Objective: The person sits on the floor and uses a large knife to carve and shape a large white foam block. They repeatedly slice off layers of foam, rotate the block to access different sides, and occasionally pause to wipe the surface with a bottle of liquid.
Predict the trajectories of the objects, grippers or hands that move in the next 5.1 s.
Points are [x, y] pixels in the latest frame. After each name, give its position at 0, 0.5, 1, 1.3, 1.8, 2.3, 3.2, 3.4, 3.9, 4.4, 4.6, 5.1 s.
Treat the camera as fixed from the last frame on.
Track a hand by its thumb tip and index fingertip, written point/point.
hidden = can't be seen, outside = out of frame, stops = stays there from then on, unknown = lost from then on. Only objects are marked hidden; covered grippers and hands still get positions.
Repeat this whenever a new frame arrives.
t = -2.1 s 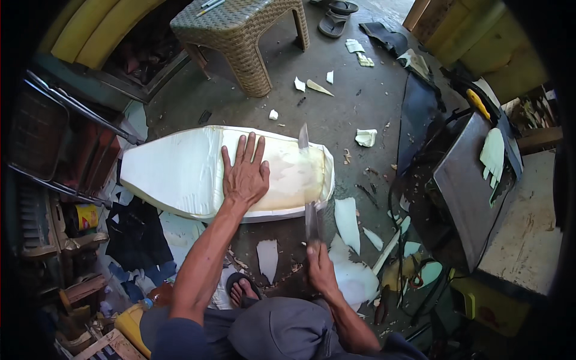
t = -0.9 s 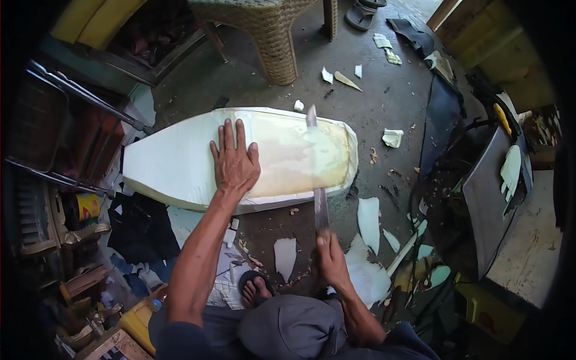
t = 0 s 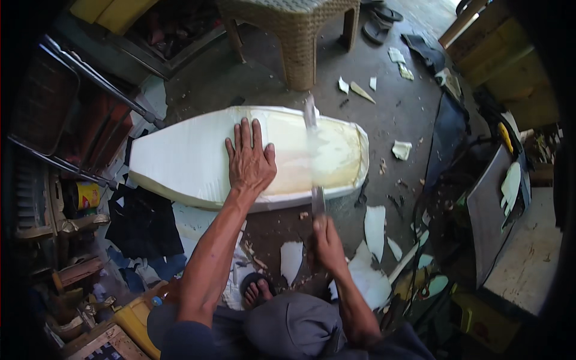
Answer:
large white foam seat block: [248, 158] [248, 158] [248, 158] [248, 158] [248, 158] [248, 158] [248, 158] [248, 158] [248, 158] [248, 158] [238, 152] [261, 152]
long knife: [316, 171] [308, 175] [301, 172] [299, 176] [294, 176] [286, 173] [276, 170] [275, 178] [268, 185] [257, 179] [234, 200] [413, 229]
thin rectangular foam sheet: hidden hidden hidden hidden hidden hidden hidden hidden hidden [297, 143] [297, 143] [315, 140]
right hand: [314, 224]/[314, 223] [308, 226]/[308, 226] [302, 222]/[304, 223] [299, 226]/[301, 225] [295, 223]/[298, 221] [291, 225]/[293, 221] [281, 219]/[284, 216] [281, 223]/[285, 219] [277, 227]/[282, 224] [268, 228]/[273, 226] [276, 260]/[280, 250] [395, 270]/[411, 260]

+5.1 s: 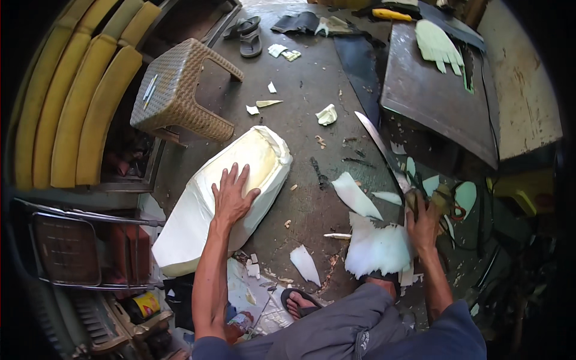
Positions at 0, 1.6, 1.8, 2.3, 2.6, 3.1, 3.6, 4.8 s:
large white foam seat block: [225, 200] [220, 203] [220, 203] [220, 203] [219, 207] [212, 242] [245, 259] [231, 257]
long knife: [393, 166] [355, 186] stops
thin rectangular foam sheet: [248, 166] [304, 229] [304, 269] [379, 190] [363, 206] [330, 148] [184, 309] [233, 311]
left hand: [257, 193]/[244, 168] [250, 226]/[252, 208] [292, 274]/[292, 259] [228, 261]/[239, 254] [213, 265]/[224, 250] [201, 284]/[200, 272] [212, 288]/[217, 274] [177, 275]/[184, 265]
right hand: [404, 214]/[412, 194] [349, 241]/[347, 208] [324, 256]/[324, 240] [404, 175]/[404, 157] [393, 195]/[390, 173] [389, 154]/[376, 125] [239, 294]/[206, 312] [285, 305]/[257, 317]

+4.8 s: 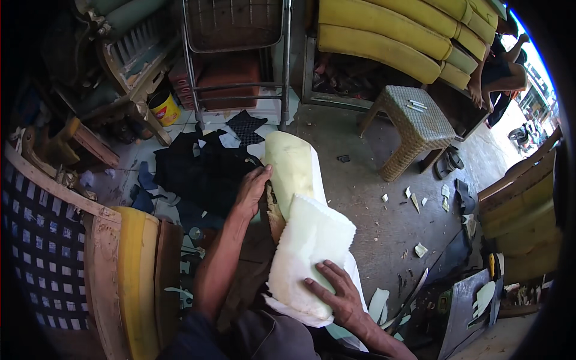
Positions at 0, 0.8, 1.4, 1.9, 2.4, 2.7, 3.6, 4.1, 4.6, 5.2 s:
large white foam seat block: [311, 220] [319, 233] stops
thin rectangular foam sheet: [309, 259] [290, 230] [278, 222] [283, 215] [291, 227] [297, 230] [283, 226] [299, 225] [292, 207] [313, 211]
left hand: [272, 166]/[278, 169] [272, 201]/[273, 192] [264, 199]/[265, 193] [292, 206]/[281, 179] [287, 204]/[275, 179] [284, 201]/[274, 177] [242, 194]/[250, 191] [230, 203]/[242, 202] [241, 199]/[254, 193] [262, 207]/[267, 198]
right hand: [323, 296]/[306, 281] [338, 247]/[318, 223] [282, 280]/[292, 239] [286, 275]/[294, 239] [292, 293]/[297, 257] [322, 280]/[329, 252] [309, 288]/[313, 264] [321, 280]/[328, 260] [341, 253]/[343, 235] [362, 230]/[370, 211]

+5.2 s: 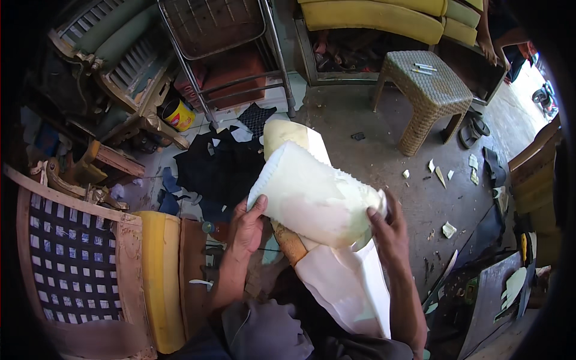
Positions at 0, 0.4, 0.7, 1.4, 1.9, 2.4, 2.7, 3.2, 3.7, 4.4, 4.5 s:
thin rectangular foam sheet: [315, 196] [317, 199] [322, 197] [317, 187] [317, 179] [409, 159] [352, 198] [342, 203] [323, 204] [320, 210] [322, 210]
left hand: [262, 197]/[269, 187] [268, 198]/[274, 191] [273, 195]/[277, 188] [270, 188]/[274, 182] [271, 192]/[284, 182] [294, 212]/[302, 205] [283, 196]/[294, 193] [300, 195]/[283, 175] [304, 196]/[291, 176] [293, 185]/[283, 167] [295, 184]/[284, 166]
right hand: [370, 213]/[381, 190] [376, 213]/[375, 211] [382, 212]/[382, 211] [375, 217]/[370, 223] [378, 227]/[381, 224] [422, 150]/[420, 134] [349, 159]/[354, 142] [330, 174]/[344, 151] [312, 198]/[315, 166] [306, 220]/[300, 189] [309, 219]/[302, 188]

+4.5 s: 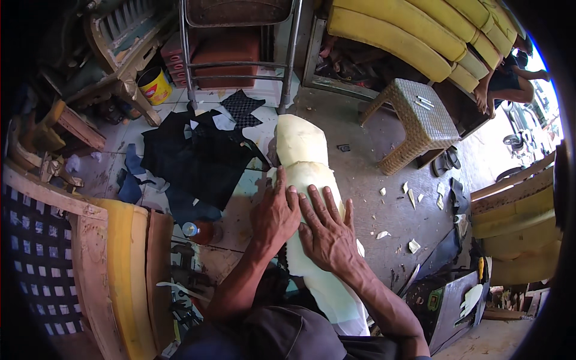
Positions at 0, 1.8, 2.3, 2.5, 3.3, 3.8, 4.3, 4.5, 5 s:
large white foam seat block: [317, 223] [351, 213] [375, 220] stops
thin rectangular foam sheet: [308, 218] [398, 257] stops
long narrow foam offcut: [374, 297] [374, 297] [366, 296] [350, 293] [380, 299] stops
small foam applicator piece: hidden hidden hidden hidden hidden [280, 259] [330, 293] [330, 290] [346, 282]
plastic bottle of amber liquid with blue cap: [201, 232] [201, 232] [201, 232] [201, 232] [201, 232] [201, 232] [201, 232] [195, 223] [315, 283]
left hand: [292, 190]/[279, 168] [249, 194]/[262, 192] [320, 266]/[320, 263] [322, 291]/[325, 282] [241, 226]/[236, 216] [274, 259]/[276, 251] [228, 252]/[223, 239] [200, 222]/[192, 210] [305, 288]/[305, 271]
right hand: [304, 229]/[302, 196] [433, 257]/[439, 253] [359, 304]/[370, 301] [348, 294]/[359, 288] [331, 306]/[337, 298] [343, 298]/[349, 290] [326, 299]/[327, 290] [328, 294]/[327, 286] [343, 287]/[343, 277]

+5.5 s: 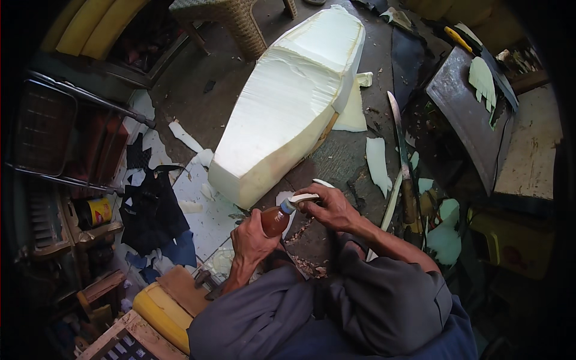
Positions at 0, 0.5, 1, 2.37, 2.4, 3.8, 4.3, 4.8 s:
small foam applicator piece: [304, 198] [304, 219] [342, 153] [308, 182] [316, 168] [312, 182] [309, 188] [354, 145]
plastic bottle of amber liquid with blue cap: [274, 221] [263, 229] [236, 229] [240, 230] [238, 231] [287, 214] [285, 215] [273, 227]
left hand: [282, 226]/[263, 219] [269, 238]/[254, 224] [236, 234]/[232, 208] [227, 232]/[229, 192] [227, 231]/[227, 192] [296, 225]/[283, 206] [290, 227]/[277, 210] [271, 223]/[268, 203]
right hand: [305, 205]/[299, 196] [305, 221]/[295, 215] [336, 155]/[332, 149] [330, 172]/[323, 158] [336, 168]/[331, 153] [318, 190]/[309, 180] [312, 200]/[306, 194] [352, 146]/[350, 142]

